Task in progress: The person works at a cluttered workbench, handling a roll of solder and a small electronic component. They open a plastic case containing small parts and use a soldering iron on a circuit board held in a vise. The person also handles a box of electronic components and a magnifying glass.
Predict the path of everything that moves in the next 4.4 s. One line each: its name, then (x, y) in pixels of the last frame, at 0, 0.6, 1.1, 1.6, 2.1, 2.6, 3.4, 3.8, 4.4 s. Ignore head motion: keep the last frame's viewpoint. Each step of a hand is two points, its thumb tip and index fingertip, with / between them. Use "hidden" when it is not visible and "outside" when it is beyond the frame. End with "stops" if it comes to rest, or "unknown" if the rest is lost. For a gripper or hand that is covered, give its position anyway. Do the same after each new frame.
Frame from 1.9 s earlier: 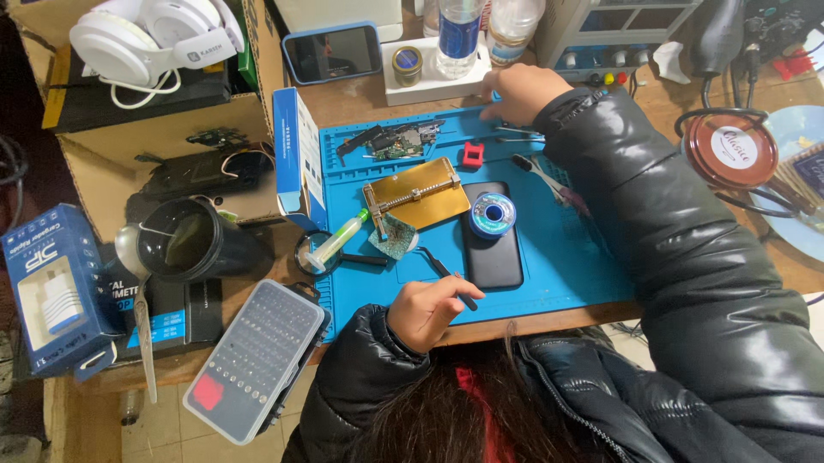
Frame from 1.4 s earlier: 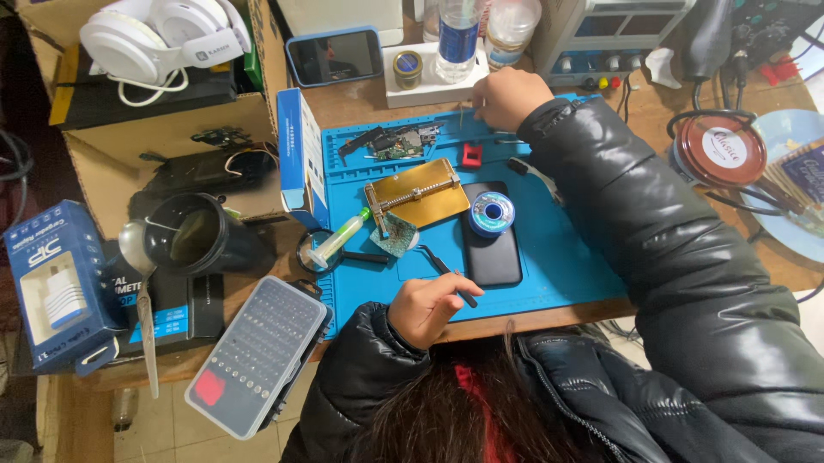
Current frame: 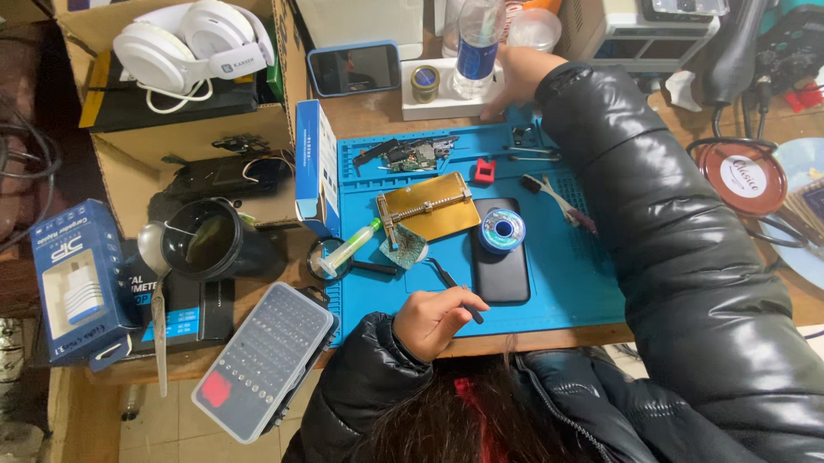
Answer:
left hand: (463, 318)/(486, 307) (464, 316)/(486, 307) (471, 319)/(486, 308) (477, 310)/(488, 309) (478, 308)/(489, 308) (476, 308)/(487, 306) (476, 309)/(487, 305) (484, 302)/(493, 307) (481, 300)/(490, 307)
right hand: (483, 121)/(492, 57) (508, 121)/(508, 54) (525, 135)/(530, 89) (528, 129)/(534, 75) (524, 120)/(527, 77) (542, 133)/(535, 131) (532, 138)/(541, 142) (540, 148)/(537, 147) (541, 145)/(528, 148)

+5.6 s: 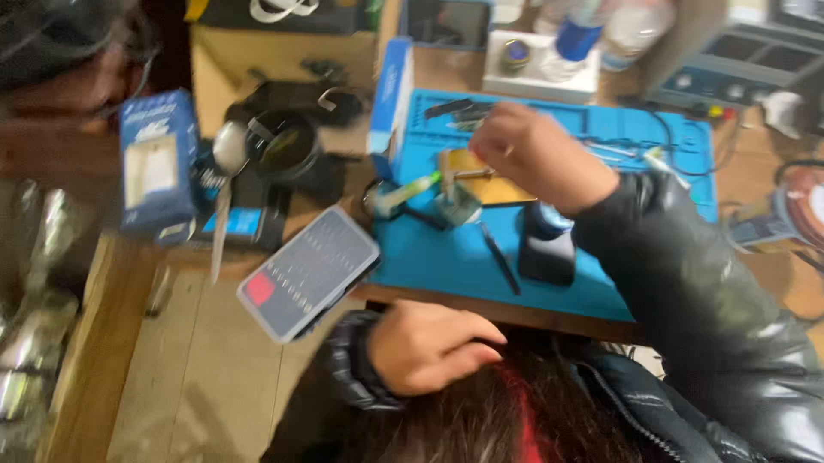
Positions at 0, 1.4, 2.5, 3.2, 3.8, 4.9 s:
clear-lidded screwdriver bit case: (309, 274) (308, 263) (301, 282) (306, 285) (304, 270) (335, 273)
green flux syringe: (406, 194) (406, 194) (406, 194) (406, 194) (406, 194) (393, 211)
left hand: (493, 355)/(502, 341) (331, 291)/(340, 263) (291, 249)/(286, 229) (315, 268)/(305, 243) (334, 305)/(338, 280) (353, 304)/(331, 257)
right hand: (476, 146)/(482, 159) (357, 298)/(353, 284) (300, 332)/(273, 333) (336, 333)/(314, 341) (367, 288)/(332, 259) (413, 190)/(411, 193)

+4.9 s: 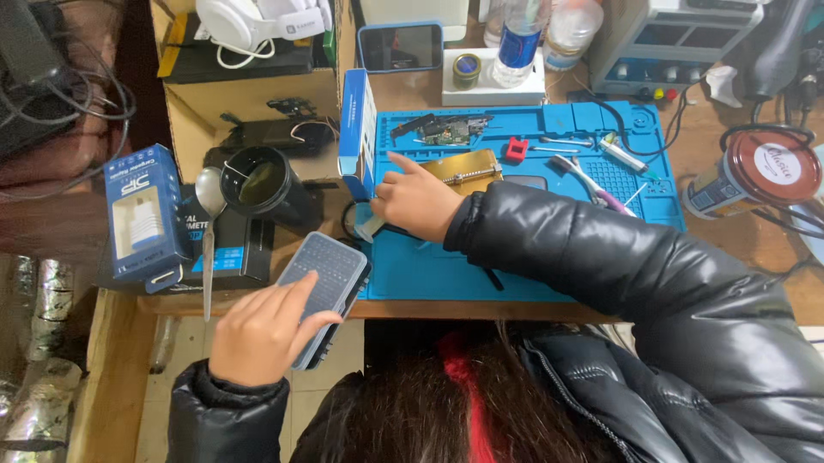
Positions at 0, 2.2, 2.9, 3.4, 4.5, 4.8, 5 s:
clear-lidded screwdriver bit case: (318, 293) (313, 289) (313, 289) (313, 289) (311, 298) (314, 302) (297, 310)
green flux syringe: (369, 228) (560, 55) (562, 52) (559, 58) stops
gold circuit board vise: (463, 174) (463, 174) (463, 174) (453, 182) (475, 107) (479, 114) (472, 146)
small worn green sponge: (431, 215) (431, 215) (431, 215) (431, 215) (428, 185) (416, 196) (406, 237)
left hand: (339, 320)/(312, 278) (334, 365)/(358, 359) (421, 323)/(430, 291) (432, 305)/(436, 280) (310, 325)/(279, 280) (320, 292)/(310, 271) (398, 273)/(367, 226)
right hand: (386, 206)/(384, 209) (550, 57)/(568, 52) (542, 78)/(585, 87) (488, 181)/(478, 161) (491, 92)/(509, 98) (499, 94)/(511, 106) (503, 127)/(513, 141)

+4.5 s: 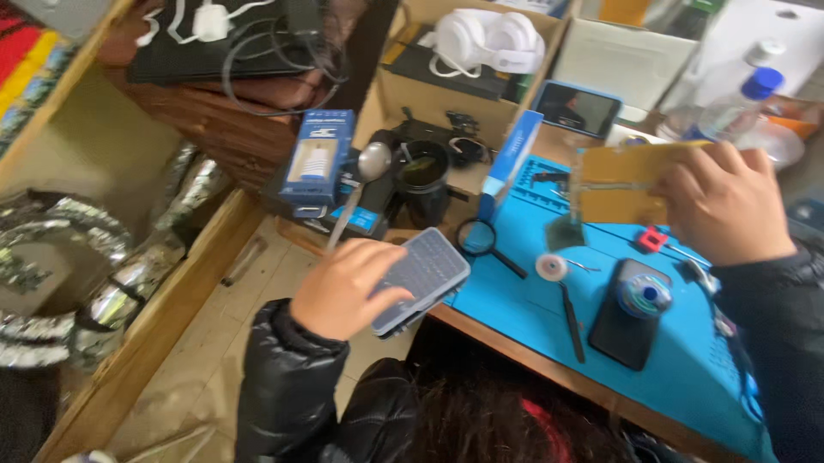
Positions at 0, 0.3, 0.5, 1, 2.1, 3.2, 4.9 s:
gold circuit board vise: (637, 184) (651, 191) (637, 216) (645, 209) (364, 242) (327, 141) hidden
small worn green sponge: (565, 233) (559, 235) (538, 262) (513, 292) hidden (545, 236) (545, 228)
left hand: (413, 300)/(406, 252) (444, 276)/(444, 255) (515, 292)/(502, 242) (528, 296)/(525, 279) (366, 292)/(299, 218) (342, 172)/(292, 149) unknown
right hand: (660, 177)/(677, 189) (677, 181)/(685, 195) (673, 210)/(677, 226) (677, 212)/(688, 225) (505, 286)/(501, 264) (514, 267)/(511, 251) (521, 341)/(526, 341)

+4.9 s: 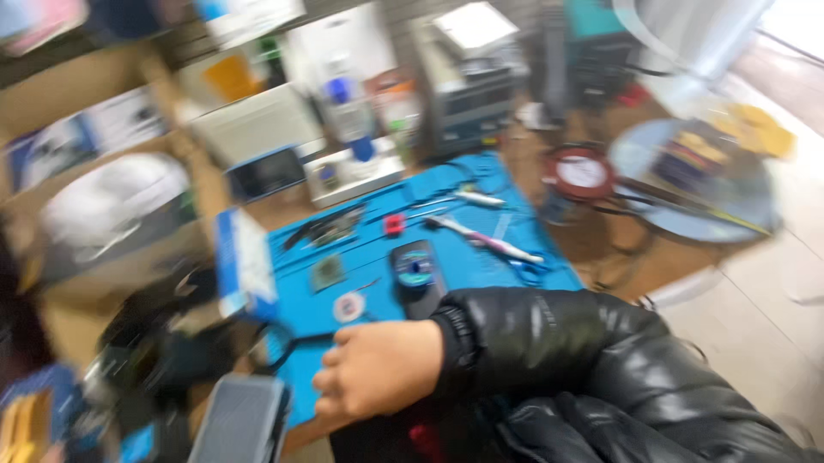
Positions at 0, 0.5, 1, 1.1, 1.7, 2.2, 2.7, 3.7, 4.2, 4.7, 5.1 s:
gold circuit board vise: hidden hidden outside outside outside outside (403, 296) (448, 269) (444, 256) (377, 282) (365, 313)
slim blue and white cardboard box: (246, 266) (246, 266) (246, 266) (246, 266) (246, 266) (246, 266) (246, 266) (226, 234) (341, 372) (356, 350) (333, 364)
right hand: (337, 405)/(339, 402) (433, 380)/(428, 349) (421, 335)/(417, 329) (425, 345)/(423, 334) (443, 336)/(427, 326) (421, 323)/(413, 324) (426, 301)/(402, 283) (447, 287)/(435, 251) (453, 288)/(445, 246) (380, 310)/(379, 276) (370, 316)/(374, 288)

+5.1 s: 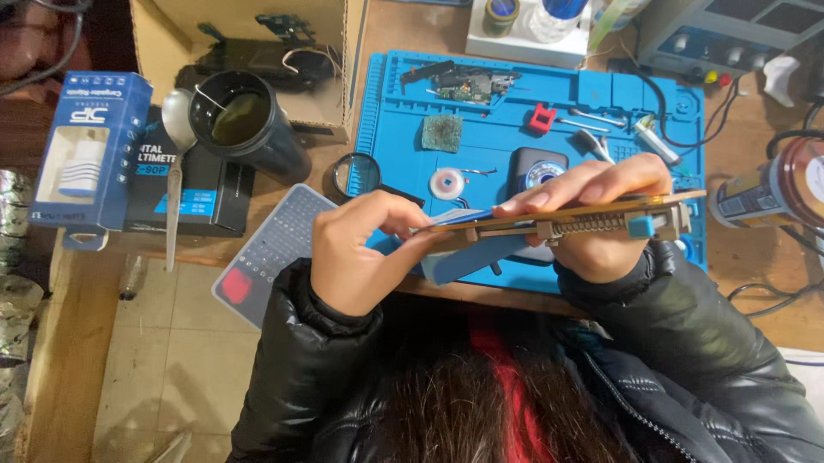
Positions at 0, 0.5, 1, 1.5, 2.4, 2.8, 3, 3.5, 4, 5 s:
gold circuit board vise: (560, 219) (571, 245) (585, 251) (491, 182) (522, 195) (458, 148) (461, 155) (528, 126) (498, 189) (454, 184)
slim blue and white cardboard box: (466, 248) (441, 214) (439, 205) (425, 217) (434, 215) (447, 240) (438, 244) (427, 209) (437, 193) (452, 214)
left hand: (444, 230)/(426, 226) (422, 220)/(423, 202) (440, 236)/(418, 199) (431, 240)/(411, 218) (438, 240)/(403, 224) (434, 246)/(401, 232) (436, 244)/(400, 235) (432, 231)/(393, 242) (441, 247)/(415, 210) (424, 241)/(394, 196)
right hand: (569, 227)/(592, 195) (671, 232)/(601, 212) (652, 267)/(590, 228) (477, 192)/(513, 164) (580, 144)/(536, 173) (470, 164)/(455, 146) (488, 105)/(468, 123) (587, 82)/(542, 85) (543, 184)/(489, 167) (486, 161)/(500, 143)

